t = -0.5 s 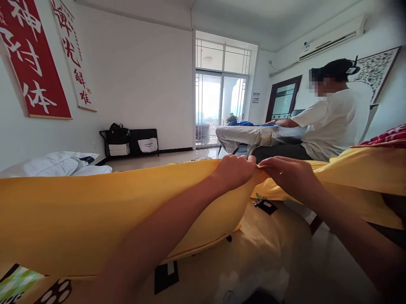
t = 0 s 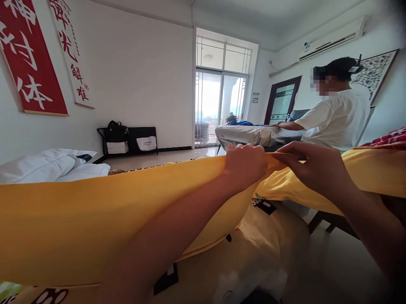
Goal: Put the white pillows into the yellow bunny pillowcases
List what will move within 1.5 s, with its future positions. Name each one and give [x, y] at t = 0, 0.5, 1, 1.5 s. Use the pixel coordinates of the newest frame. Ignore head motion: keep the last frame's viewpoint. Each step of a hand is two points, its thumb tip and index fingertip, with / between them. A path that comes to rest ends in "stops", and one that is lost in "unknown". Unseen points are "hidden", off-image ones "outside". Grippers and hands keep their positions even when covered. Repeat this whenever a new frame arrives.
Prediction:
pillow in yellow bunny pillowcase: [121, 218] [123, 216] [120, 213] [149, 211]
left hand: [262, 160]/[256, 160] [252, 165]/[251, 167] [266, 158]/[259, 165] [127, 188]/[124, 169]
right hand: [272, 152]/[275, 158] [266, 155]/[267, 159] [256, 169]/[257, 160] [250, 169]/[248, 166]

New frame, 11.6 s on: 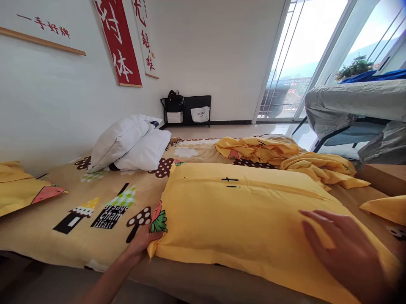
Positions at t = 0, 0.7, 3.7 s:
pillow in yellow bunny pillowcase: [251, 215] [246, 216] [193, 204]
left hand: [167, 233]/[169, 225] [152, 230]/[157, 235] [114, 211]/[108, 218]
right hand: [302, 226]/[297, 215] [169, 258]/[170, 264] [277, 232]/[273, 238]

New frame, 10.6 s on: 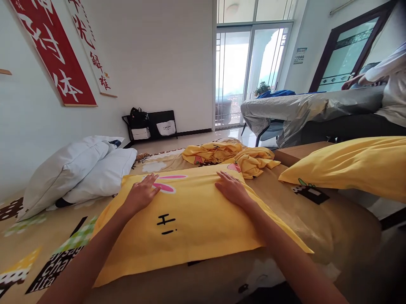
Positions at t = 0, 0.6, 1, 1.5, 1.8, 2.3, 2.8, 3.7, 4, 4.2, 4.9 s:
left hand: [157, 186]/[157, 175] [167, 194]/[165, 183] [168, 195]/[167, 184] [169, 197]/[168, 185] [156, 196]/[154, 185] [151, 198]/[148, 187] [147, 218]/[155, 209] [176, 187]/[173, 178] [170, 187]/[169, 178] [171, 186]/[169, 178] unknown
right hand: [219, 183]/[219, 173] [223, 180]/[228, 182] [180, 184]/[181, 177] [203, 171]/[203, 170] [212, 173]/[212, 169] [238, 207]/[231, 197] [226, 198]/[226, 202] [199, 185]/[201, 176] [207, 184]/[208, 174] [207, 184]/[208, 174] unknown

